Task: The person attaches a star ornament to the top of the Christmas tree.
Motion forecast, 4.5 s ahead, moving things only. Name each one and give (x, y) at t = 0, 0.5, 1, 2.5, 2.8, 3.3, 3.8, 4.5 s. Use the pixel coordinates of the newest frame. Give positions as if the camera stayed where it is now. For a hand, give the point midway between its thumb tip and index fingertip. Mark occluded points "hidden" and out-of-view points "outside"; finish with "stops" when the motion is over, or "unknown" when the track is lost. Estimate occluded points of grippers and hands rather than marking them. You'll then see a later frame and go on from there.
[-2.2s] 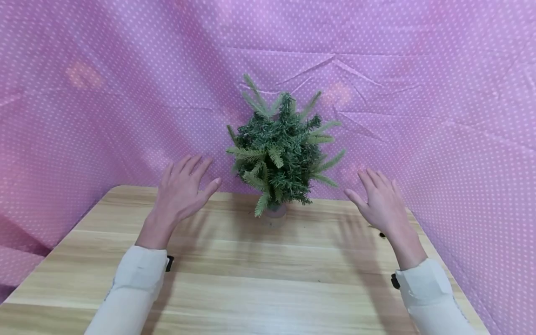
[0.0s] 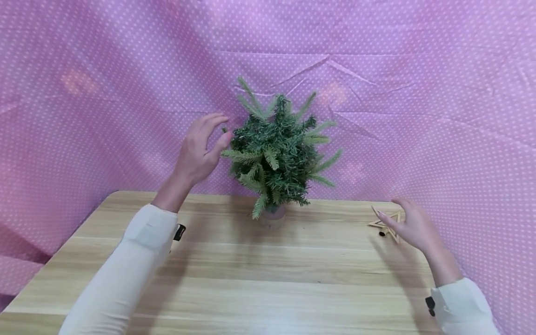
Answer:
gold star tree topper: (387, 224) (387, 224) (387, 224) (389, 223) (389, 223) (390, 223) (388, 218) (387, 209)
left hand: (226, 127) (236, 124) (245, 121) (264, 136) stops
right hand: (381, 206) (388, 209) (391, 212) (395, 228) (396, 231) (397, 233) (397, 226) (397, 217)

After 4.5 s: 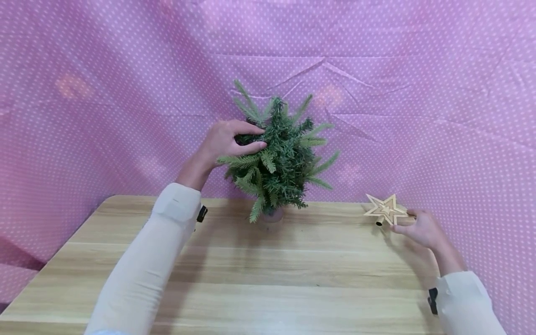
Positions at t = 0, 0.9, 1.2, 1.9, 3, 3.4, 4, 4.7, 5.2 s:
gold star tree topper: (385, 210) (381, 194) (378, 189) (371, 180) (368, 161) (368, 154) (365, 146) (359, 137) (357, 132)
right hand: (395, 219) (388, 202) (387, 199) (381, 192) (376, 175) (375, 170) (371, 163) (364, 155) (362, 151)

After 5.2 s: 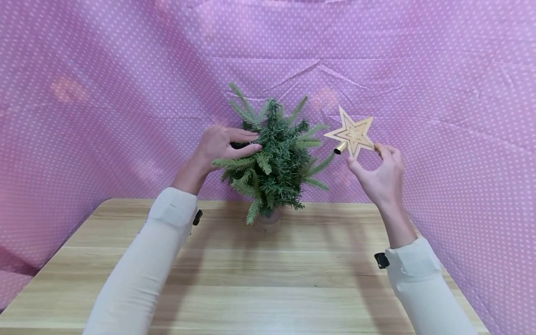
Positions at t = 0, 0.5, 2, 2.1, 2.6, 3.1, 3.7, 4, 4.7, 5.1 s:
gold star tree topper: (352, 133) (348, 129) (337, 112) (335, 111) (328, 106) (322, 103) (315, 96) (311, 97) (301, 93) (297, 87)
right hand: (357, 152) (352, 148) (341, 130) (340, 128) (333, 124) (328, 121) (321, 113) (317, 112) (308, 107) (304, 103)

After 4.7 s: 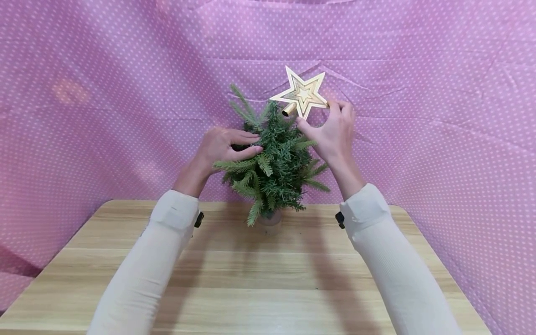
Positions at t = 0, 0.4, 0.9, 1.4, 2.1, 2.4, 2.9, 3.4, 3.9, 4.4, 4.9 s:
gold star tree topper: (302, 94) (298, 88) (297, 84) (292, 81) (293, 80) (291, 80) (291, 80) (288, 82) (283, 87) (280, 86) (277, 85)
right hand: (309, 109) (305, 104) (303, 100) (299, 99) (298, 99) (298, 99) (299, 99) (299, 99) (296, 100) (294, 99) (292, 97)

